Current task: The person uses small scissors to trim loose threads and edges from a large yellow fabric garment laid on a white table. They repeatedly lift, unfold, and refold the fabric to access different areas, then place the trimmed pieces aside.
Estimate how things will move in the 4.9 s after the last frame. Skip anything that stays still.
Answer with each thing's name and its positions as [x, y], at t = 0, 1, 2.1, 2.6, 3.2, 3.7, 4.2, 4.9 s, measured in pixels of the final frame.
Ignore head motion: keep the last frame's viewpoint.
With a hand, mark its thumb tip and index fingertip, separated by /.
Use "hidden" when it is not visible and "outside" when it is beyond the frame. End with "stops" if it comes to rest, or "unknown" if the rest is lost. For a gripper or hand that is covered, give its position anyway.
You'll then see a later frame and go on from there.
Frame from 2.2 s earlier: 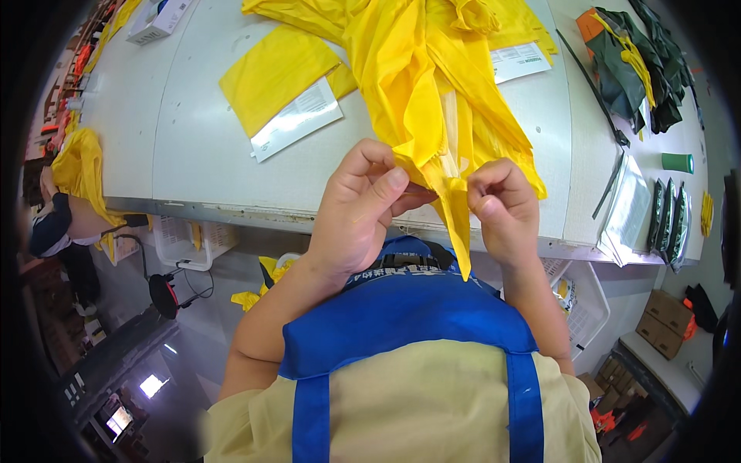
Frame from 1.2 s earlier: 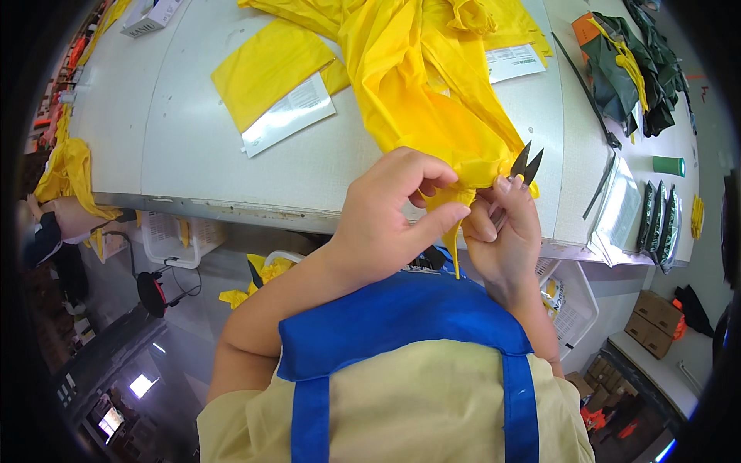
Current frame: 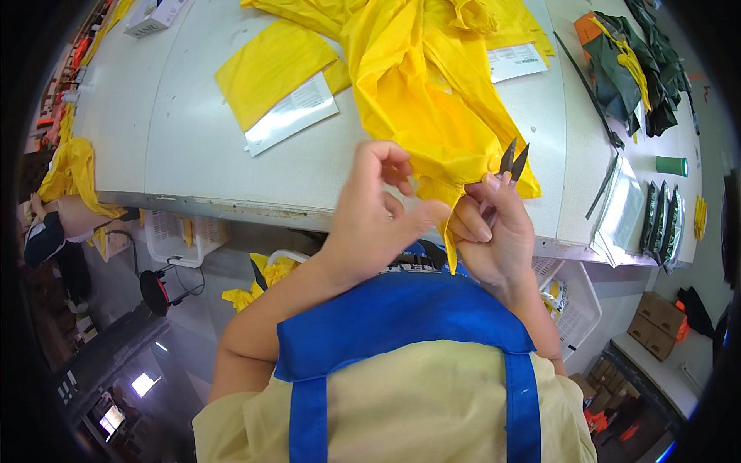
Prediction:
large yellow raincoat: [426, 81] [426, 82] [434, 74] [429, 78] [427, 99] [401, 98] [402, 95] [499, 84]
small thread scissors: [508, 174] [472, 203] [463, 213] [516, 193] [548, 180] hidden hidden hidden
left hand: [438, 208]/[411, 164] [425, 199]/[422, 200] [431, 208]/[423, 213] [402, 206]/[407, 204] [325, 231]/[326, 211] [433, 182]/[442, 142] [347, 179]/[346, 139] [420, 200]/[424, 178]
right hand: [487, 178]/[472, 168] [457, 220]/[473, 196] [447, 228]/[467, 208] [491, 179]/[497, 169] [529, 183]/[532, 180] [457, 217]/[455, 198] [476, 190]/[496, 168] [540, 73]/[532, 66]

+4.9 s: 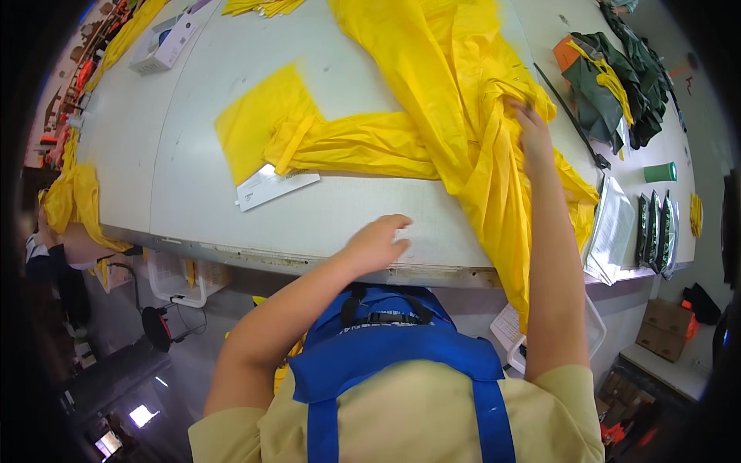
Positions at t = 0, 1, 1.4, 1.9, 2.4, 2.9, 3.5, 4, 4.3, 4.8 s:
large yellow raincoat: [480, 127] [450, 120] [430, 134] [431, 153] [423, 161] [423, 156] [427, 159] [425, 164] [425, 157] [442, 127]
small thread scissors: hidden hidden hidden [443, 267] [448, 252] [427, 266] [453, 332] [430, 290] [437, 283] [463, 208]
left hand: [410, 247]/[413, 226] [389, 215]/[387, 166] [349, 205]/[350, 182] [380, 250]/[386, 228] [373, 254]/[373, 237] [378, 260]/[375, 246] [376, 280]/[374, 282] [372, 296]/[366, 307] [375, 294]/[370, 304] [288, 148]/[265, 139]
right hand: [519, 112]/[511, 105] [462, 170]/[438, 169] [426, 261]/[431, 220] [429, 267]/[433, 226] [435, 260]/[435, 234] [419, 284]/[431, 254] [427, 294]/[434, 291] [414, 314]/[427, 278] [429, 288]/[437, 265] [446, 211]/[435, 217]

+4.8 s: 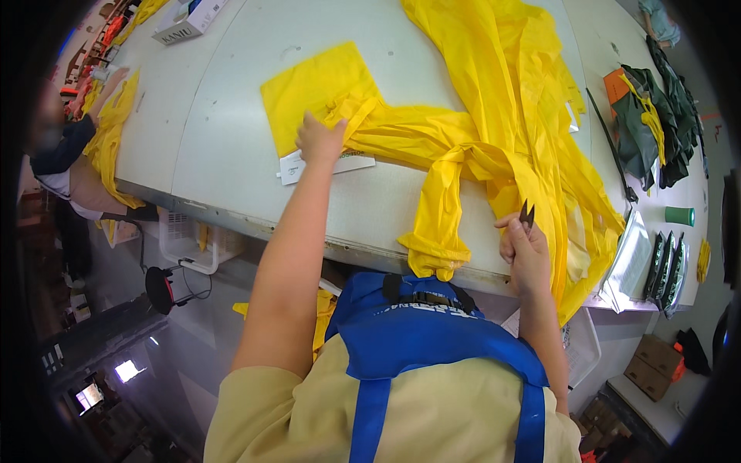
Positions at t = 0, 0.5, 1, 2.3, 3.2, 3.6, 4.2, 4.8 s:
large yellow raincoat: [515, 139] [515, 150] [527, 166] [530, 166] [531, 170] [532, 168] [521, 162] [516, 148]
small thread scissors: [526, 221] [506, 186] [531, 216] [501, 234] [542, 221] [551, 211] [551, 206] [531, 244]
left hand: [346, 125]/[323, 112] [408, 257]/[409, 243] [459, 196]/[464, 179] [470, 229]/[462, 221] [466, 217]/[472, 218] [477, 220]/[482, 213] [403, 154]/[395, 116] [417, 152]/[441, 101]
right hand: [511, 221]/[498, 224] [485, 195]/[483, 182] [503, 220]/[507, 200] [486, 245]/[502, 224] [523, 224]/[519, 221] [540, 214]/[529, 212] [540, 200]/[549, 185] [523, 240]/[529, 232]

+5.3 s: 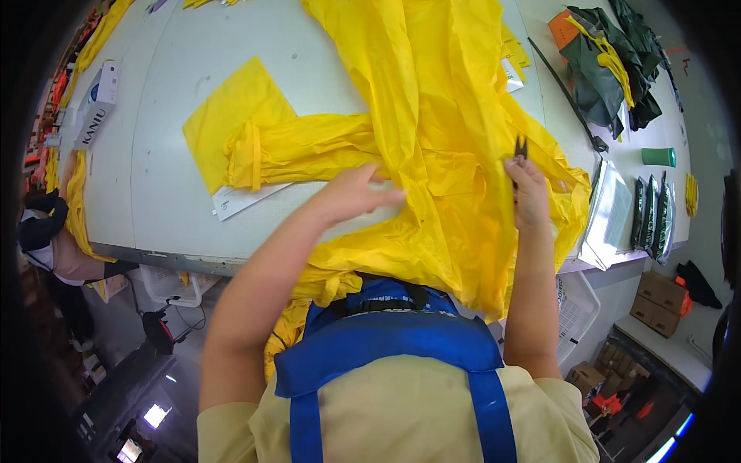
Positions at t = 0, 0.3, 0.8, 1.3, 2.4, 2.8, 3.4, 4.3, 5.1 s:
large yellow raincoat: [440, 150] [453, 154] [433, 167] [441, 152] [447, 157] [450, 158] [450, 157] [457, 162] [432, 162]
small thread scissors: [520, 156] [580, 158] [568, 185] [569, 187] [563, 240] [534, 231] [543, 233] [530, 238] [501, 93]
left hand: [400, 199]/[388, 184] [389, 172]/[393, 150] [385, 204]/[366, 157] [490, 218]/[498, 202] [495, 204]/[493, 202] [496, 204]/[493, 202] [494, 207]/[493, 204] [450, 240]/[492, 238] [464, 151]/[450, 98]
right hand: [503, 162]/[500, 161] [563, 160]/[559, 164] [557, 186]/[552, 180] [554, 190]/[546, 178] [547, 251]/[546, 234] [524, 246]/[536, 223] [530, 245]/[547, 228] [518, 251]/[532, 238] [482, 96]/[476, 96]

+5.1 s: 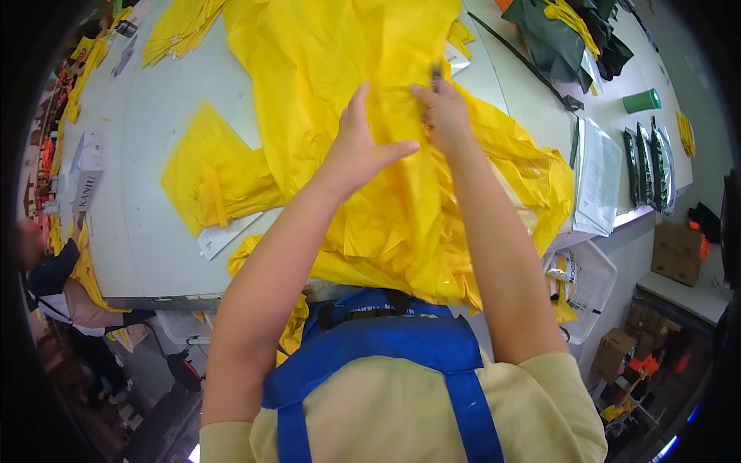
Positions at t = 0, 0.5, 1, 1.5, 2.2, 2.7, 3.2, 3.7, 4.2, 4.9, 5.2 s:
large yellow raincoat: [382, 168] [352, 152] [354, 165] [313, 184] [317, 183] [282, 189] [292, 174] [292, 173] [292, 169] [303, 179] [303, 178]
small thread scissors: [437, 79] [477, 131] [433, 277] [359, 126] [480, 194] [406, 248] [381, 178] [381, 176] [381, 163] [408, 164] [388, 168]
left hand: [401, 150]/[378, 100] [215, 195]/[188, 182] [348, 130]/[343, 112] [292, 188]/[283, 152] [269, 215]/[266, 180] [352, 223]/[357, 189] [327, 217]/[324, 206] [328, 216]/[322, 207] [322, 210]/[320, 201] [310, 190]/[318, 162] [315, 190]/[323, 159]
right hand: [416, 88]/[412, 90] [473, 135]/[478, 130] [437, 273]/[428, 267] [377, 128]/[359, 122] [457, 168]/[459, 173] [373, 232]/[366, 228] [375, 195]/[382, 169] [372, 195]/[376, 170] [377, 179]/[383, 168] [401, 184]/[408, 159] [393, 180]/[391, 155]

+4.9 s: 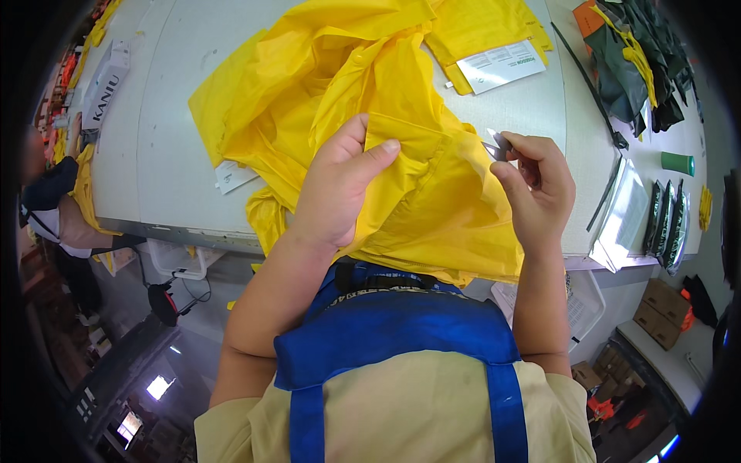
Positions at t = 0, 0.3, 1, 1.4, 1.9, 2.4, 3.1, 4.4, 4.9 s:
large yellow raincoat: [388, 127] [388, 127] [380, 143] [388, 113] [372, 119] [403, 109] [366, 105] [386, 102] [369, 101]
small thread scissors: [501, 148] [487, 146] [499, 146] [598, 133] [440, 92] [439, 182] hidden hidden hidden
left hand: [396, 142]/[407, 114] [402, 144]/[413, 114] [394, 99]/[390, 70] [325, 94]/[339, 80] [429, 248]/[428, 233] [394, 12]/outside [203, 17]/[228, 15] [440, 165]/[434, 123] [465, 162]/[465, 146]
right hand: [488, 166]/[503, 143] [485, 160]/[496, 135] [468, 158]/[468, 144] [587, 136]/[586, 131] [435, 97]/[450, 80] [443, 185]/[447, 172] [534, 53]/[537, 57] [549, 50]/[553, 47] [519, 23]/[527, 6]

